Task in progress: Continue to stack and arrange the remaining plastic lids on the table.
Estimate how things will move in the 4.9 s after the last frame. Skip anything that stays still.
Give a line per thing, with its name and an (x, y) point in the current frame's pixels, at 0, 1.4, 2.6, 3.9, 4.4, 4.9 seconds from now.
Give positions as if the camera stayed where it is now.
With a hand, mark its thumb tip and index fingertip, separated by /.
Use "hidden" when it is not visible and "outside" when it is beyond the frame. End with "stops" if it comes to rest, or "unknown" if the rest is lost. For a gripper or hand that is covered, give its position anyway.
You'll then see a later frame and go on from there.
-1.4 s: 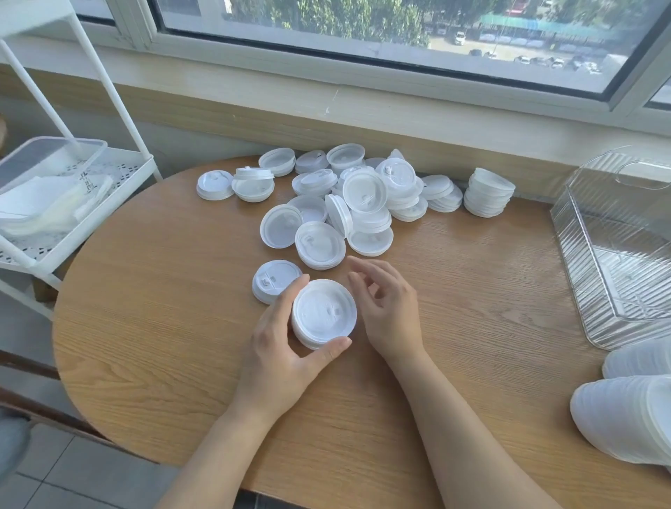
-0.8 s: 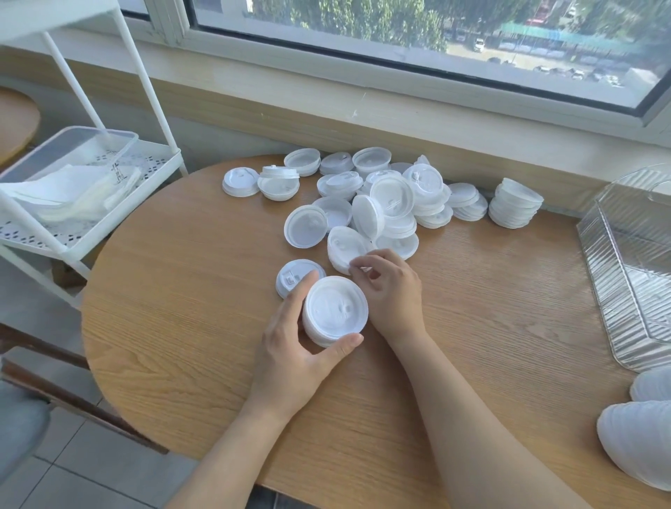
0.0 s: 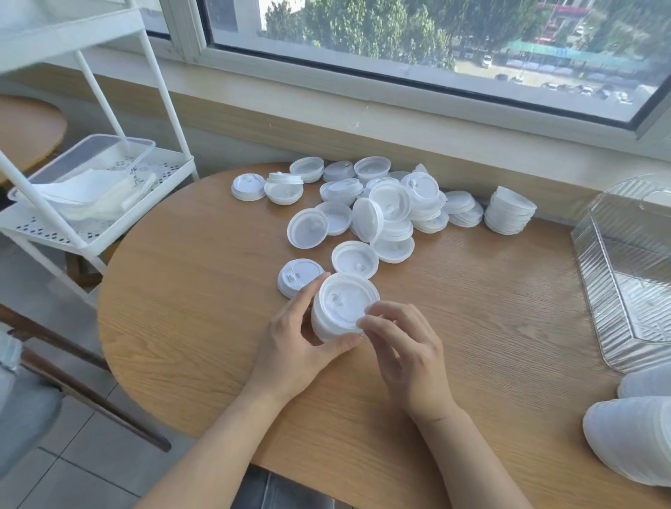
white plastic cup lid: (354, 258) (354, 258) (366, 260) (359, 275) (346, 296) (344, 299)
left hand: (363, 338)/(331, 276) (349, 319)/(339, 280) (355, 328)/(322, 273) (359, 331)/(327, 272) (361, 328)/(326, 269) (345, 316)/(329, 273)
right hand: (371, 320)/(365, 319) (368, 316)/(368, 281) (383, 276)/(380, 275) (382, 295)/(377, 297) (382, 309)/(376, 290) (371, 301)/(367, 271)

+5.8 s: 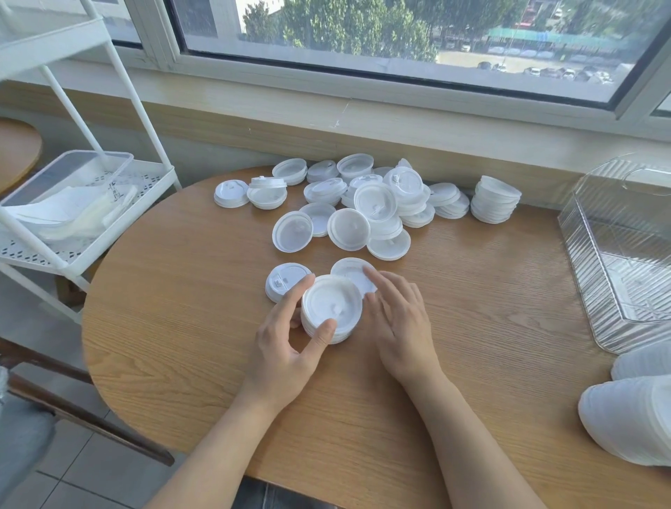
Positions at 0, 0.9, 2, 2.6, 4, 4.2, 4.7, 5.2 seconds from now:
white plastic cup lid: (353, 276) (339, 288) (334, 302) (335, 302) hidden hidden hidden hidden
white plastic cup lid: (348, 229) (348, 229) (348, 229) (348, 229) (355, 232) (362, 242) (343, 284) (340, 287)
left hand: (333, 321)/(313, 279) (345, 330)/(312, 275) (328, 315)/(316, 277) (332, 320)/(317, 278) (344, 326)/(311, 270) (343, 326)/(312, 270) (342, 325)/(311, 271) (329, 313)/(306, 268)
right hand: (370, 295)/(366, 269) (362, 310)/(356, 309) (368, 303)/(356, 278) (362, 302)/(355, 278) (384, 239)/(375, 227) (394, 245)/(382, 233) (374, 281)/(365, 260) (367, 292)/(365, 261)

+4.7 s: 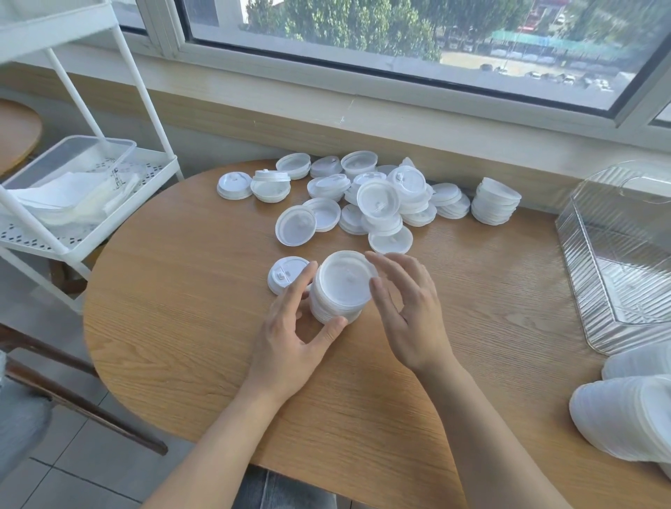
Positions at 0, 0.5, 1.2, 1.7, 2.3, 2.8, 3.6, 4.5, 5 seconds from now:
stack of white plastic lids: (339, 297) (340, 292) (339, 293) (336, 296) (274, 306) (221, 291) (298, 297) (335, 306) (334, 306)
white plastic cup lid: (289, 275) (289, 275) (289, 275) (289, 275) (289, 275) (287, 276) (342, 285) (384, 326) (391, 325)
left hand: (345, 319)/(315, 265) (332, 307)/(310, 262) (325, 300)/(321, 262) (322, 300)/(316, 269) (293, 332)/(254, 275) (237, 312)/(198, 262) (318, 326)/(281, 267) (352, 337)/(318, 274) (350, 338)/(319, 275)
right hand: (377, 277)/(368, 256) (369, 288)/(368, 257) (366, 292)/(362, 265) (351, 300)/(354, 270) (303, 316)/(308, 280) (275, 297)/(300, 245) (318, 304)/(362, 238) (365, 329)/(397, 276) (373, 355)/(395, 290)

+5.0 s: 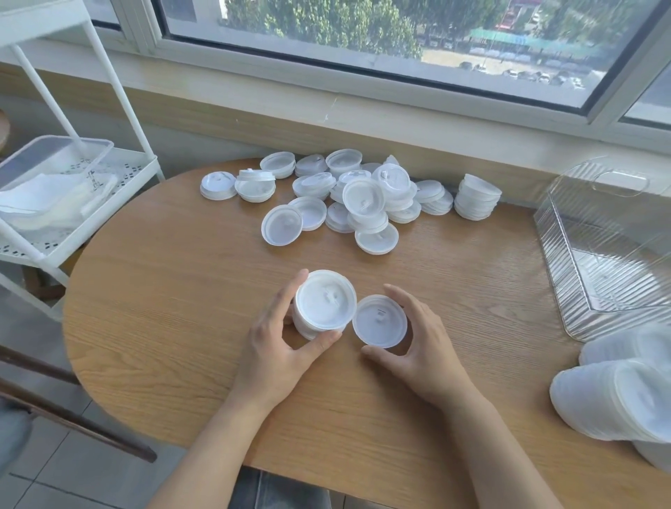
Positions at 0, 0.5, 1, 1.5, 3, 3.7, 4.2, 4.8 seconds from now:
stack of white plastic lids: (323, 304) (315, 305) (324, 307) (323, 305) (266, 263) (287, 278) (310, 297) (309, 294)
white plastic cup lid: (380, 321) (352, 290) (328, 297) (324, 297) hidden hidden hidden hidden
white plastic cup lid: (281, 226) (281, 226) (281, 226) (281, 226) (279, 222) (329, 223) (315, 286) (314, 288)
left hand: (339, 336)/(307, 274) (340, 336)/(305, 272) (342, 345)/(305, 273) (305, 307)/(305, 272) (284, 283)/(245, 238) (305, 304)/(268, 250) (330, 325)/(290, 265) (304, 302)/(288, 263)
right hand: (362, 351)/(383, 286) (331, 323)/(364, 256) (314, 326)/(342, 254) (338, 300)/(341, 264) (299, 236)/(290, 224) (359, 242)/(347, 229) (350, 296)/(342, 277) (327, 288)/(332, 259)

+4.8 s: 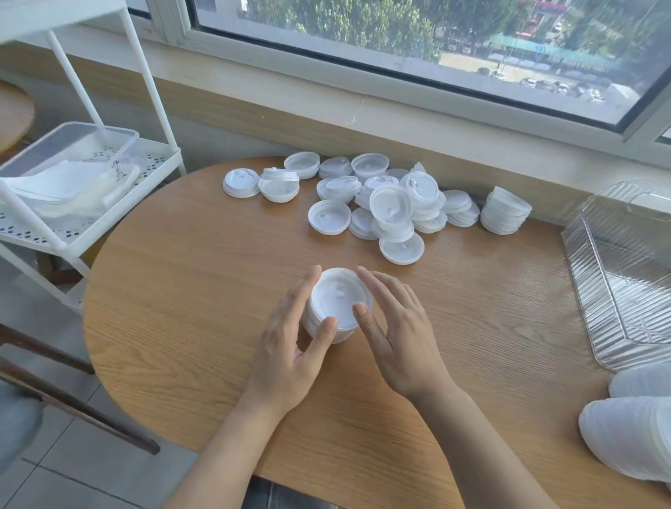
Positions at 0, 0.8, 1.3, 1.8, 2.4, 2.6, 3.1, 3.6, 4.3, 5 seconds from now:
stack of white plastic lids: (338, 304) (340, 300) (355, 263) (357, 251) (359, 254) (357, 262) (360, 258) (364, 258) (360, 259) (357, 255)
white plastic cup lid: (390, 205) (390, 205) (390, 205) (396, 202) (386, 220) (372, 233) (364, 242) (367, 248) (362, 251) hidden
left hand: (333, 313)/(316, 271) (343, 316)/(321, 269) (369, 285)/(344, 238) (367, 269)/(343, 225) (373, 270)/(348, 224) (370, 264)/(347, 222) (351, 251)/(344, 221) (351, 255)/(351, 220) (341, 256)/(348, 229) (373, 271)/(347, 226)
right hand: (357, 300)/(361, 268) (357, 301)/(360, 266) (404, 252)/(396, 235) (396, 239)/(389, 228) (402, 261)/(387, 246) (387, 266)/(372, 260) (383, 253)/(379, 236) (370, 256)/(381, 224) (358, 264)/(376, 229) (400, 251)/(393, 232)

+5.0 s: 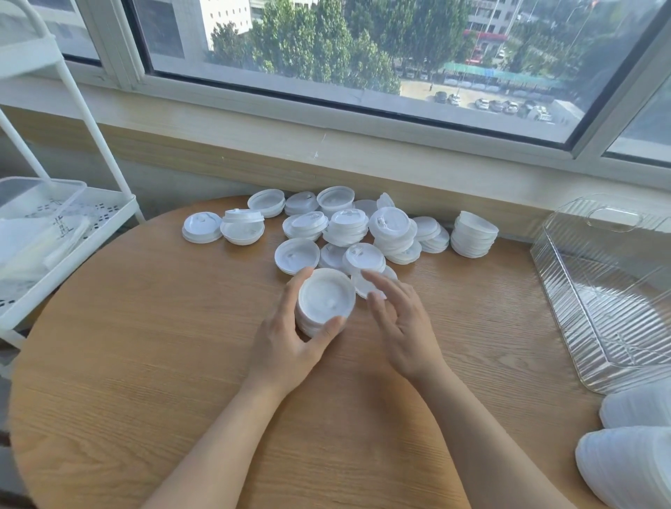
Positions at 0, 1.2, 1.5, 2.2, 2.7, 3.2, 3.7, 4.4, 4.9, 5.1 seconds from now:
stack of white plastic lids: (325, 301) (323, 300) (325, 306) (325, 305) (333, 304) (337, 305) (338, 304) stops
white plastic cup lid: (364, 257) (363, 250) (330, 295) (326, 296) (334, 294) (340, 297) (341, 296) hidden hidden hidden
white plastic cup lid: (375, 282) (375, 282) (375, 282) (375, 282) (375, 282) (375, 282) (375, 282) (385, 290) (394, 285) (395, 282)
left hand: (343, 318)/(313, 269) (344, 323)/(309, 267) (349, 327)/(313, 267) (324, 305)/(313, 269) (330, 313)/(317, 269) (322, 306)/(321, 267) (319, 304)/(324, 273) (347, 327)/(321, 269) stops
right hand: (371, 292)/(362, 271) (399, 258)/(387, 242) (362, 287)/(351, 279) (347, 296)/(346, 271) (356, 294)/(353, 269) (358, 297)/(356, 270) (363, 299)/(359, 272) (387, 312)/(386, 308) (393, 310)/(394, 308) (393, 306)/(393, 304)

